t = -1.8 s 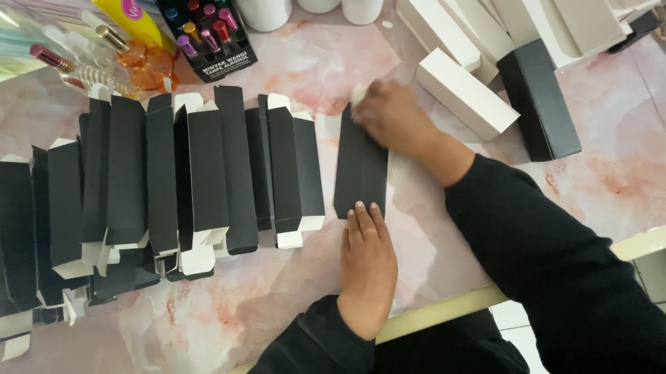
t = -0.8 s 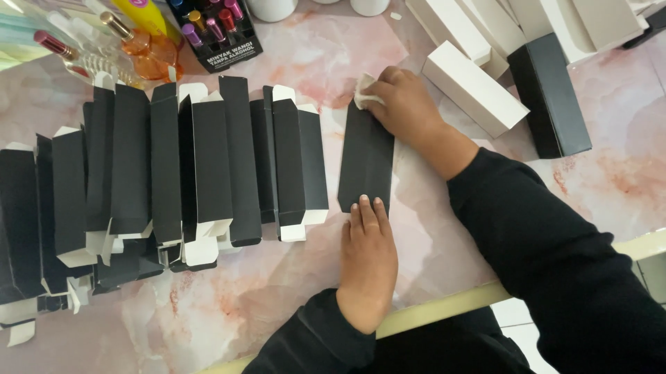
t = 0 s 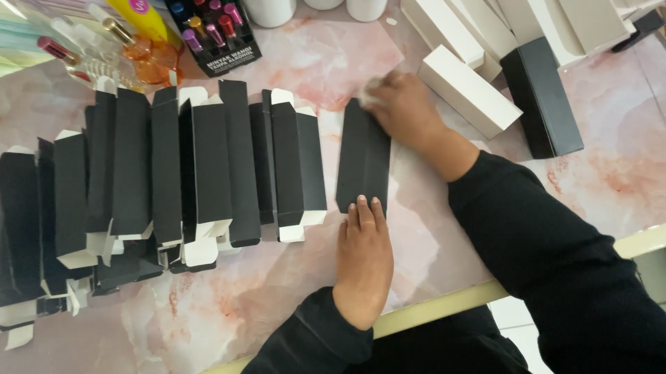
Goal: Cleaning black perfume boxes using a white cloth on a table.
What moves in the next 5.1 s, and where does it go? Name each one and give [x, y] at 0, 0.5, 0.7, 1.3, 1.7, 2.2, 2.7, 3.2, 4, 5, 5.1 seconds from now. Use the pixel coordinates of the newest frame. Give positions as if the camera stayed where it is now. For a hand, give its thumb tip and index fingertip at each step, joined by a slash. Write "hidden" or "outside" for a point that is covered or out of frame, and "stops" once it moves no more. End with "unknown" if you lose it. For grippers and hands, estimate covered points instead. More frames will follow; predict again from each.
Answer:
black perfume box: [363, 156] [365, 154] [369, 161] [374, 159] [376, 164] [375, 164] [375, 166] [370, 154] [361, 159] [366, 157] [367, 156]
white cloth: [370, 93] [367, 90] [361, 116] [384, 231] [384, 141] [376, 124] [370, 166] [382, 131] [349, 123] [365, 188] [358, 186]
left hand: [370, 233]/[372, 201] [370, 228]/[372, 199] [355, 208]/[363, 171] [391, 255]/[357, 179] [391, 252]/[356, 179] [391, 251]/[356, 179] [391, 254]/[355, 179] [412, 216]/[364, 154] [382, 212]/[346, 164] [377, 254]/[330, 162] [379, 255]/[332, 161]
right hand: [369, 100]/[368, 101] [366, 99]/[362, 90] [363, 128]/[361, 123] [393, 234]/[385, 232] [390, 145]/[379, 139] [373, 129]/[366, 124] [367, 175]/[355, 167] [376, 132]/[370, 115] [350, 135]/[345, 134] [372, 215]/[356, 217] [364, 244]/[354, 247]

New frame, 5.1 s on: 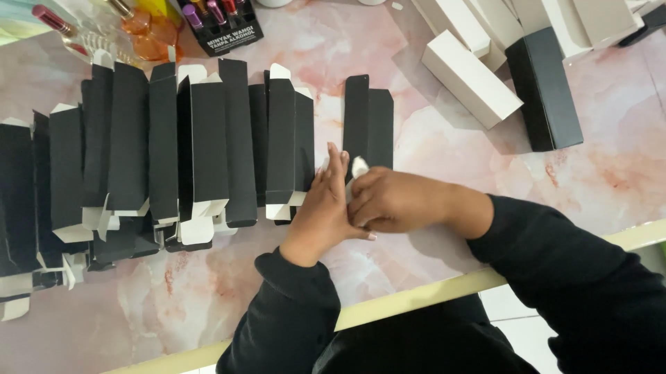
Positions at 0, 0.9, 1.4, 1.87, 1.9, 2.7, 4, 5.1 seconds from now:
black perfume box: [367, 143] [368, 153] [362, 125] [366, 129] [369, 129] [302, 141] [310, 149] [299, 151]
white cloth: [358, 172] [370, 115] [416, 81] [427, 107] [427, 109] [381, 167] [407, 195] [401, 187]
left hand: [376, 243]/[333, 147] [381, 243]/[342, 154] [378, 181]/[328, 136] [352, 178]/[337, 136] [353, 178]/[339, 136] [324, 155]/[305, 139] [353, 170]/[317, 140] [347, 171]/[312, 135]
right hand: [362, 230]/[351, 233] [384, 137]/[363, 123] [441, 76]/[442, 61] [451, 75]/[439, 81] [450, 76]/[440, 82] [383, 185]/[385, 165] [386, 151]/[384, 143] [378, 149]/[381, 128]

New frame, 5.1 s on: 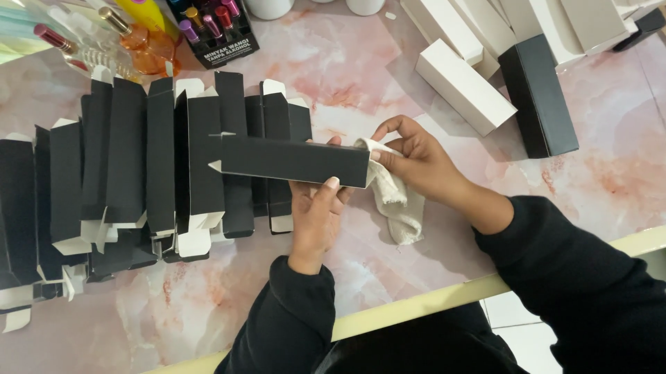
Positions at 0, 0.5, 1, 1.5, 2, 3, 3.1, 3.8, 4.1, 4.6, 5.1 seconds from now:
black perfume box: [293, 161] [295, 160] [267, 186] [278, 168] [280, 170] [361, 171] [379, 175] [363, 114] [303, 156] [297, 165] [295, 170]
white cloth: [395, 195] [395, 193] [401, 167] [372, 180] [367, 188] [427, 92] [430, 90] [440, 135] [394, 166] [386, 185] [395, 146]
left hand: [341, 180]/[306, 145] [339, 181]/[312, 146] [330, 186]/[276, 157] [330, 177]/[286, 157] [329, 183]/[290, 163] [380, 215]/[369, 170] [389, 224]/[359, 148] [344, 196]/[355, 149] [340, 174]/[309, 148] [333, 169]/[305, 153] [339, 168]/[299, 150]
right hand: [371, 158]/[375, 137] [382, 155]/[380, 131] [404, 116]/[405, 111] [363, 186]/[367, 160] [363, 204]/[355, 176] [484, 62]/[451, 56] [474, 67]/[443, 62] [444, 99]/[459, 61] [386, 165]/[390, 123] [383, 163]/[380, 134] [394, 138]/[413, 93]

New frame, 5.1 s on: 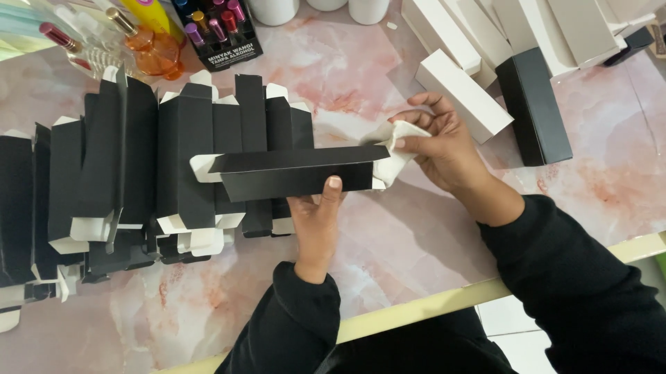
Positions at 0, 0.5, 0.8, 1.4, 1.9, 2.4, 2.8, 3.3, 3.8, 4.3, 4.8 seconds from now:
black perfume box: [298, 172] [307, 170] [306, 170] [319, 175] [316, 171] [314, 170] [271, 189] [277, 180] [289, 184] [301, 182] [295, 179]
white cloth: [395, 151] [399, 167] [382, 162] [385, 162] [380, 162] [400, 179] [394, 168] [391, 168] [361, 190] [382, 197] [384, 204]
left hand: [342, 171]/[302, 153] [345, 177]/[307, 157] [338, 173]/[309, 161] [358, 187]/[315, 159] [352, 183]/[313, 158] [353, 180]/[311, 155] [317, 198]/[297, 183] [307, 186]/[285, 171] [325, 188]/[299, 170] [340, 189]/[315, 163] [335, 183]/[299, 161]
right hand: [395, 143]/[414, 100] [410, 173]/[426, 164] [378, 183]/[398, 130] [392, 176]/[410, 144] [387, 177]/[390, 133] [380, 175]/[377, 123] [393, 141]/[391, 130] [415, 203]/[393, 182] [373, 193]/[369, 182] [369, 184]/[373, 174] [379, 175]/[365, 178]

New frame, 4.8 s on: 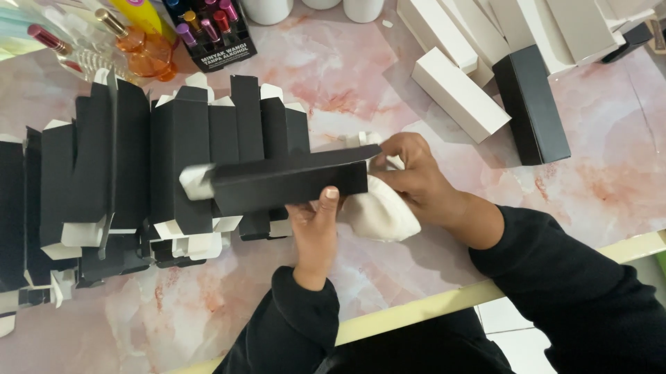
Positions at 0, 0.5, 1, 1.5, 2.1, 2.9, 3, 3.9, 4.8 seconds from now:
black perfume box: [290, 181] [288, 182] [310, 194] [265, 189] [308, 183] [311, 167] [350, 170] [371, 97] [272, 175]
white cloth: [381, 206] [390, 209] [409, 200] [414, 147] [409, 177] [420, 110] [417, 123] [413, 143] [386, 173]
left hand: [332, 184]/[294, 162] [331, 194]/[304, 171] [359, 200]/[361, 192] [311, 191]/[293, 181] [358, 194]/[330, 157] [347, 195]/[317, 166] [371, 208]/[336, 166] [400, 245]/[393, 224] [288, 186]/[269, 176]
right hand: [376, 176]/[362, 180] [380, 184]/[378, 182] [376, 187]/[378, 170] [354, 193]/[360, 168] [375, 207]/[368, 148] [398, 166]/[395, 117] [395, 168]/[392, 121] [417, 146]/[420, 124] [373, 159]/[381, 159]

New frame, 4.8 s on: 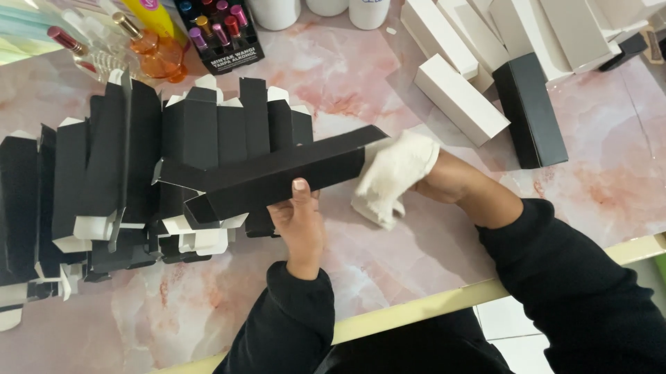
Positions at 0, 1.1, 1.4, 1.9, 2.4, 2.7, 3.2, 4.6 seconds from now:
black perfume box: [283, 175] [321, 174] [321, 179] [291, 170] [282, 172] [285, 171] [309, 168] [312, 170]
white cloth: [393, 175] [399, 204] [421, 199] [436, 127] [388, 156] [387, 152] [433, 118] [400, 166]
left hand: [298, 185]/[280, 175] [335, 181]/[301, 160] [321, 183]/[302, 168] [296, 172]/[288, 161] [284, 174]/[275, 162] [288, 172]/[280, 161] [318, 167]/[305, 159] [330, 176]/[305, 155]
right hand: [382, 160]/[389, 161] [372, 200]/[367, 176] [382, 197]/[377, 146] [414, 181]/[429, 80] [404, 199]/[390, 163] [409, 184]/[401, 174] [477, 87]/[433, 82] [413, 164]/[395, 156]

